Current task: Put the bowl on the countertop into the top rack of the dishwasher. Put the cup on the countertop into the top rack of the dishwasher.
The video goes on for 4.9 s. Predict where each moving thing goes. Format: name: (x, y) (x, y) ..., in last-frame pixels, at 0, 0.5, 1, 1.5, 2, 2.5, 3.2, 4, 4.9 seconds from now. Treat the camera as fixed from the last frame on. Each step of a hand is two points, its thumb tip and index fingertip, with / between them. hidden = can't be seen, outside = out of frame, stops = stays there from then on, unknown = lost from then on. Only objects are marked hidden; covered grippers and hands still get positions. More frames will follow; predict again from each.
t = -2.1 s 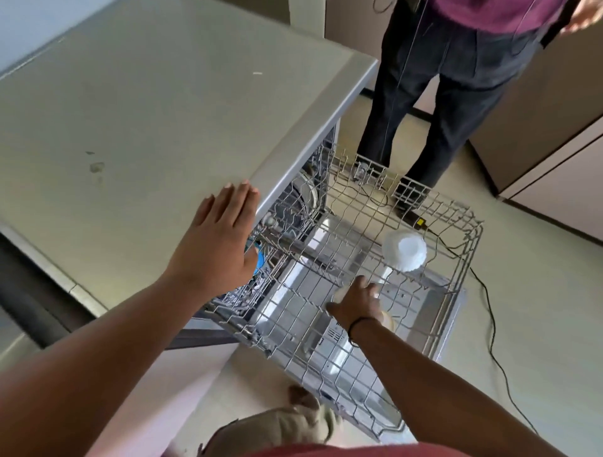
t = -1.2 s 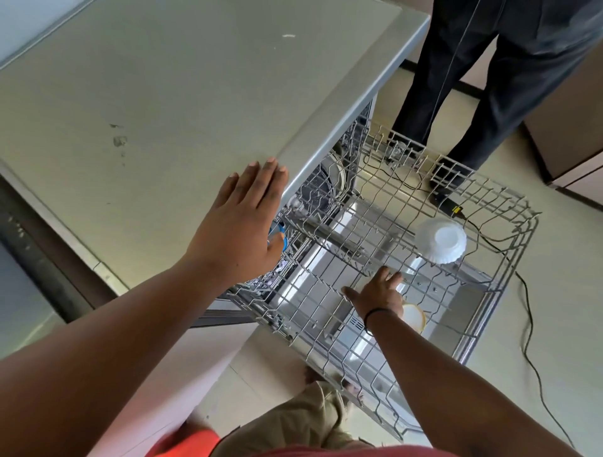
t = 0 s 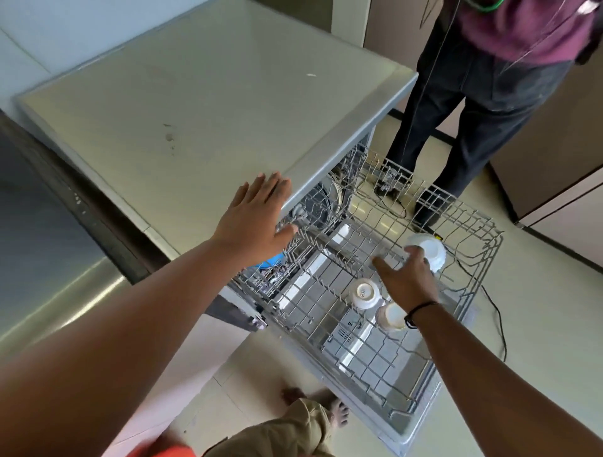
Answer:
cream mug with black dotted pattern: hidden hidden outside outside outside outside outside (421, 312) (364, 354)
left hand: (294, 223)/(285, 175) (145, 269)/(118, 216) outside outside outside outside outside (398, 348)/(401, 288) (328, 341)/(320, 319)
right hand: (372, 258)/(403, 251) (229, 242)/(263, 191) outside outside outside outside outside/(26, 275) (420, 313)/(440, 289) (358, 379)/(371, 333)

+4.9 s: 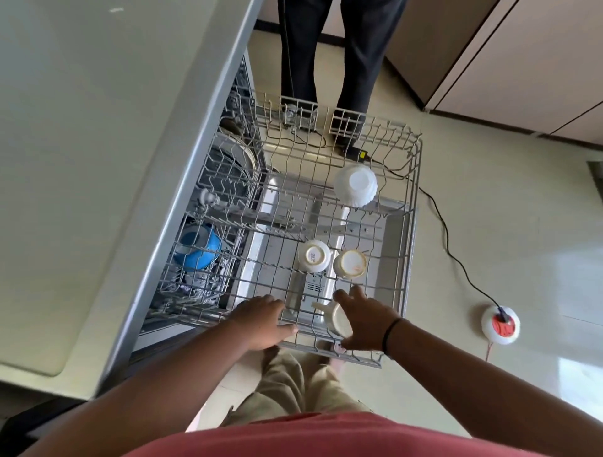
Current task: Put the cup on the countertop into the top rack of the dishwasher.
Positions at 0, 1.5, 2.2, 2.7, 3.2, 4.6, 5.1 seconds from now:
cream mug with black dotted pattern: (337, 318) hidden hidden hidden hidden (339, 332) (339, 332)
cream mug with red flowers: outside outside outside outside outside (277, 311) (282, 321)
left hand: (297, 327)/(282, 304) outside outside outside unknown
right hand: (341, 346)/(336, 295) outside outside outside outside (296, 321)/(260, 291) (297, 315)/(264, 299)

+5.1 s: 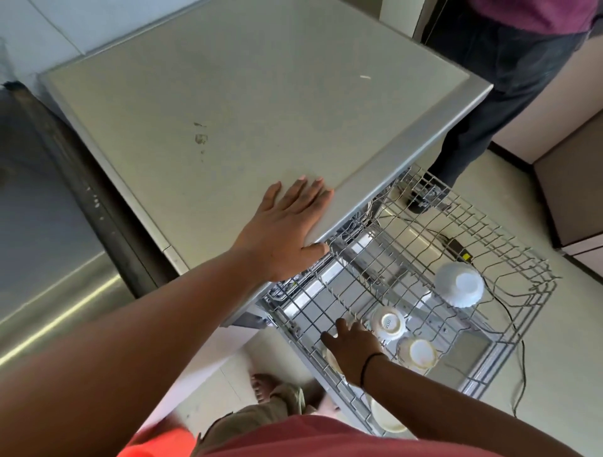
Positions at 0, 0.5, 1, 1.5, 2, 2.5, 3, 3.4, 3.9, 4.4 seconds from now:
cream mug with red flowers: (334, 360) (345, 352) stops
cream mug with red flowers: outside outside outside outside outside outside outside outside (262, 215) (390, 313)
left hand: (325, 241)/(328, 183) (326, 241)/(328, 183) (233, 252)/(218, 201) outside outside outside outside outside (215, 257)/(228, 221) (332, 243)/(353, 193)
right hand: (350, 364)/(327, 330) (350, 355)/(360, 293) (323, 248)/(337, 206) (40, 284)/(45, 224) outside outside outside outside (267, 206)/(258, 202) (384, 309)/(402, 294)

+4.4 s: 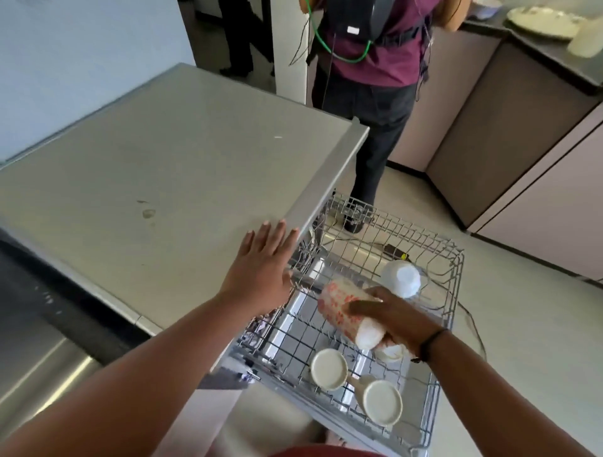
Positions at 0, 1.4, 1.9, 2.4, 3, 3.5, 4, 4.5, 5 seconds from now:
cream mug with red flowers: (351, 313) (290, 345) stops
cream mug with red flowers: outside outside outside outside outside outside outside (139, 231) (368, 279)
left hand: (288, 271)/(294, 226) (291, 267)/(292, 225) (205, 297)/(183, 258) outside outside outside outside (49, 347)/(39, 320) (281, 279)/(265, 231)
right hand: (344, 310)/(356, 295) (315, 317)/(324, 285) (255, 284)/(273, 238) outside outside outside outside (130, 207)/(125, 225) (375, 270)/(350, 278)

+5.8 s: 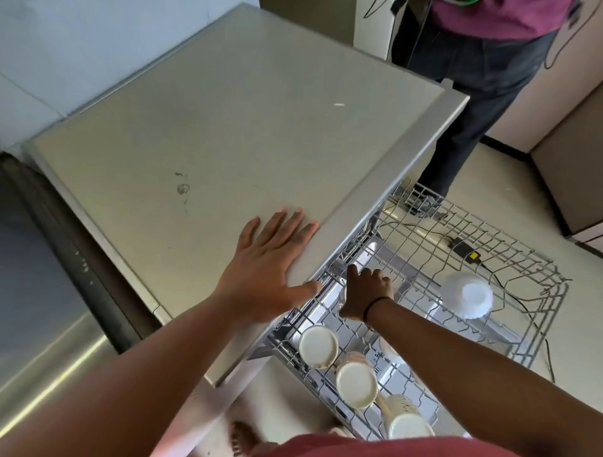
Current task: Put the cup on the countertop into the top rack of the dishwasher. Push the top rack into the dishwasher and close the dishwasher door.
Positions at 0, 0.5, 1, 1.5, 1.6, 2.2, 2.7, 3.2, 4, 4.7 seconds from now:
cream mug with red flowers: (361, 306) (342, 301) (344, 307) (354, 293) (350, 294) (351, 289) (280, 307) (282, 314) stops
left hand: (317, 281)/(313, 216) (319, 281)/(313, 216) (319, 281)/(314, 217) (318, 281)/(308, 215) (320, 281)/(309, 214) (319, 281)/(308, 214) (319, 281)/(308, 214) (318, 280)/(308, 214) outside/(368, 407) outside
right hand: (342, 312)/(352, 270) (338, 320)/(335, 275) (358, 331)/(343, 284) (345, 313)/(356, 270) (344, 317)/(351, 271) (347, 313)/(353, 269) (290, 331)/(285, 292) (287, 339)/(281, 286) outside/(557, 431) outside

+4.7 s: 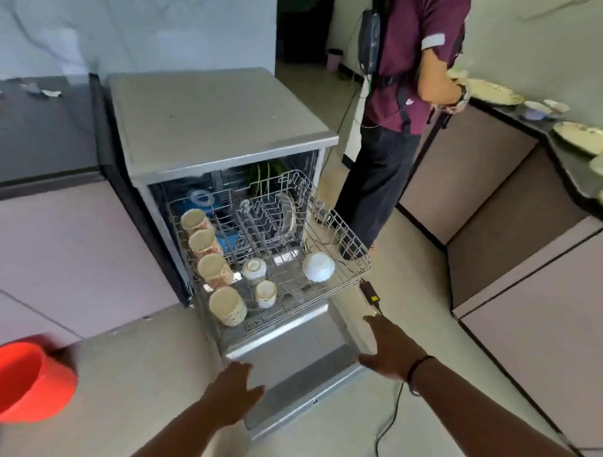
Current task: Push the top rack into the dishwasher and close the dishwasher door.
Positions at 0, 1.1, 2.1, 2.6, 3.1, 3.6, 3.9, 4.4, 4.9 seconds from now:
grey wire dishwasher top rack: (269, 253) (269, 253) (255, 214) (242, 190) (238, 184) (248, 204) hidden hidden hidden
stainless steel dishwasher door: (287, 353) (287, 353) (287, 353) (287, 353) (287, 353) (287, 353) (287, 353) (281, 339) (287, 326)
left hand: (266, 383)/(252, 361) (240, 353)/(258, 352) (217, 268)/(225, 263) (197, 229)/(208, 221) (194, 208)/(206, 200) (229, 326)/(245, 326) (257, 409)/(272, 417) (278, 428)/(277, 416) (272, 415)/(281, 404)
right hand: (355, 353)/(365, 310) (337, 269)/(336, 278) (327, 219)/(305, 231) (302, 186)/(284, 200) (286, 183)/(279, 191) (325, 296)/(322, 304) (360, 363)/(359, 379) (347, 377)/(339, 374) (365, 358)/(349, 364)

